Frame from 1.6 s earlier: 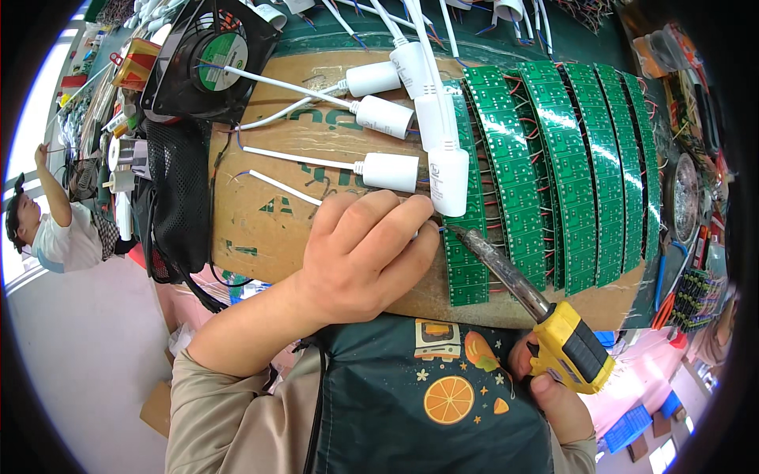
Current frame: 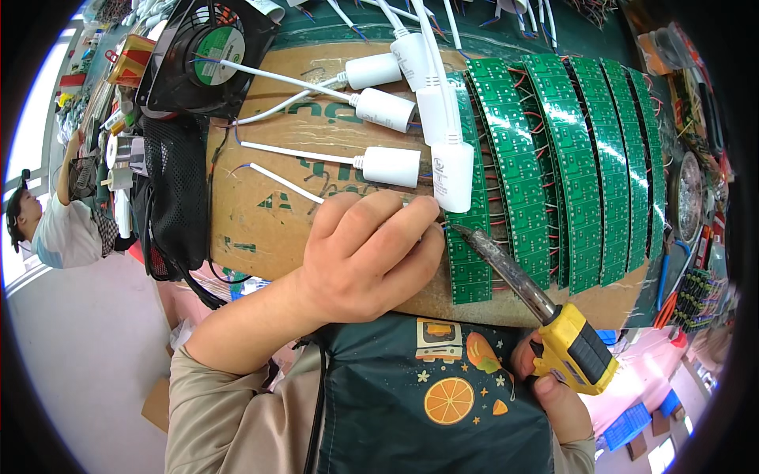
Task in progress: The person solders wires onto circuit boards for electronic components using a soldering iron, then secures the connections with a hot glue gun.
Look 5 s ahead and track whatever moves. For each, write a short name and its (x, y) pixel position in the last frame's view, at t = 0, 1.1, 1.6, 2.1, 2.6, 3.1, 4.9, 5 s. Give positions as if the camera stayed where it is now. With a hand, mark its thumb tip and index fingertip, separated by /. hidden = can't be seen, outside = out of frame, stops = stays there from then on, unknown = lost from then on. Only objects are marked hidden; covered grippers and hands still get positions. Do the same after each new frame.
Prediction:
yellow soldering gun: (572, 346) (627, 346) (642, 333) (623, 328) (620, 319) (623, 318) (570, 363) (570, 360)
white lamp socket with cable: hidden hidden (404, 218) (401, 197) stops
white lamp socket with cable: hidden hidden hidden hidden outside outside (400, 237) (399, 238)
left hand: (407, 254)/(432, 228) (407, 258)/(432, 229) (395, 233)/(406, 218) (419, 223)/(404, 190) outside outside (410, 254)/(427, 247) (409, 256)/(425, 248)
right hand: (532, 383)/(524, 362) (590, 387)/(592, 302) (606, 365)/(615, 285) (590, 361)/(596, 284) (583, 353)/(593, 278) (589, 353)/(578, 303) (528, 400)/(523, 374) (528, 398)/(522, 372)

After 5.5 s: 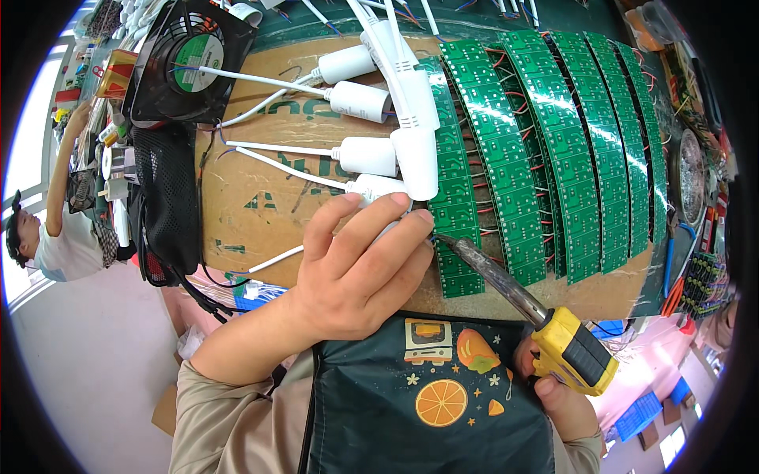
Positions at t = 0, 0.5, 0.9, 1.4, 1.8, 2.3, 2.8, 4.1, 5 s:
yellow soldering gun: (572, 348) (580, 353) (579, 354) (574, 351) (574, 349) (574, 349) (573, 347) (621, 331) (612, 312)
white lamp socket with cable: (385, 232) (386, 232) (385, 231) (385, 231) (386, 231) (386, 232) (386, 231) (395, 234) (442, 213)
left hand: (400, 256)/(413, 245) (400, 256)/(415, 243) (394, 254)/(414, 242) (398, 258)/(417, 242) (396, 258)/(415, 243) (397, 258)/(413, 243) (399, 260)/(415, 243) (394, 261)/(408, 248) (445, 172)/(470, 165)
right hand: (530, 387)/(523, 364) (537, 394)/(529, 366) (538, 395)/(530, 362) (532, 390)/(528, 365) (532, 388)/(529, 367) (533, 387)/(529, 367) (533, 388)/(528, 362) (589, 383)/(579, 289) (577, 357)/(572, 280)

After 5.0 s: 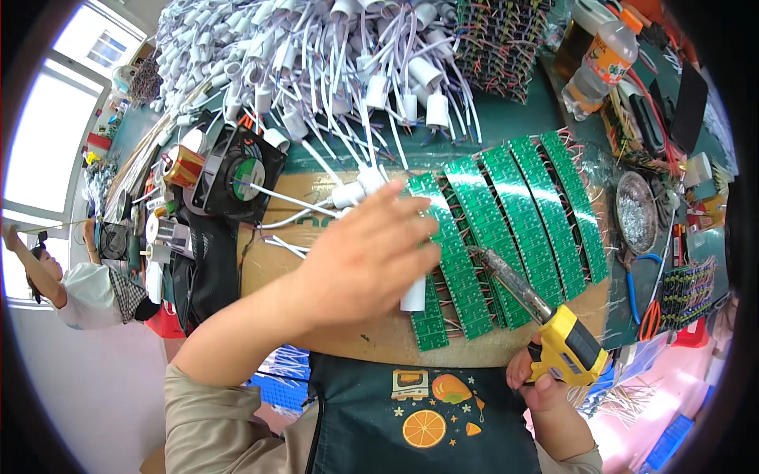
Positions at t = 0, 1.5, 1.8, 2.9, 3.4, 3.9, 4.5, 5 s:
yellow soldering gun: (568, 345) (584, 346) (584, 346) (567, 379) (545, 397) (544, 391) (544, 389) (551, 395)
white lamp socket with cable: hidden (324, 334) (328, 343) (386, 320) (391, 320) stops
left hand: (412, 263)/(428, 257) (270, 307)/(265, 288) (325, 368)/(343, 342) (386, 336)/(403, 323) (390, 331)/(402, 323) stops
right hand: (539, 385)/(531, 329) (555, 384)/(548, 326) (558, 383)/(548, 323) (538, 418)/(526, 369) (507, 432)/(508, 414) (511, 423)/(505, 405) (513, 421)/(507, 405) (518, 429)/(512, 410)

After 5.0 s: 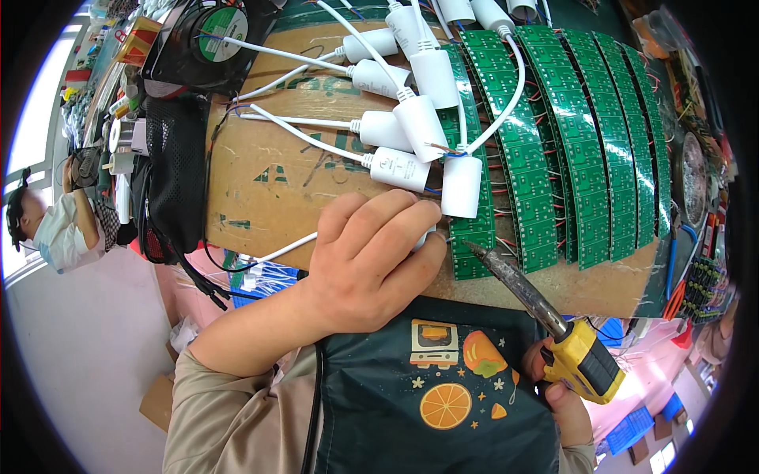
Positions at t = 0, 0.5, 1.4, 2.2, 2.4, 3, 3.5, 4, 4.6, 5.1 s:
yellow soldering gun: (582, 359) (579, 361) (583, 361) (602, 355) (606, 354) (614, 354) (620, 348) (618, 358) (595, 364) (568, 369)
white lamp socket with cable: (415, 237) (420, 240) (420, 238) (418, 213) stops
white lamp socket with cable: (492, 14) (492, 14) (492, 14) (492, 14) (492, 14) (481, 15) (497, 13) (452, 152) (406, 265) (418, 257)
green circuit board strip: (522, 148) (522, 148) (522, 148) (522, 148) (522, 148) (525, 160) (530, 168) stops
left hand: (410, 252)/(431, 238) (415, 264)/(437, 241) (415, 267)/(439, 241) (415, 239)/(407, 204) (422, 238)/(414, 191) (240, 138)/(245, 105) (430, 61)/outside (462, 36)/(495, 8) (402, 296)/(422, 269) (411, 268)/(428, 264)
right hand: (544, 396)/(534, 366) (543, 395)/(534, 369) (542, 396)/(534, 367) (568, 398)/(562, 323) (572, 394)/(566, 322) (585, 390)/(583, 319) (588, 384)/(585, 311) (584, 390)/(585, 320) (558, 403)/(547, 342) (525, 396)/(529, 381)

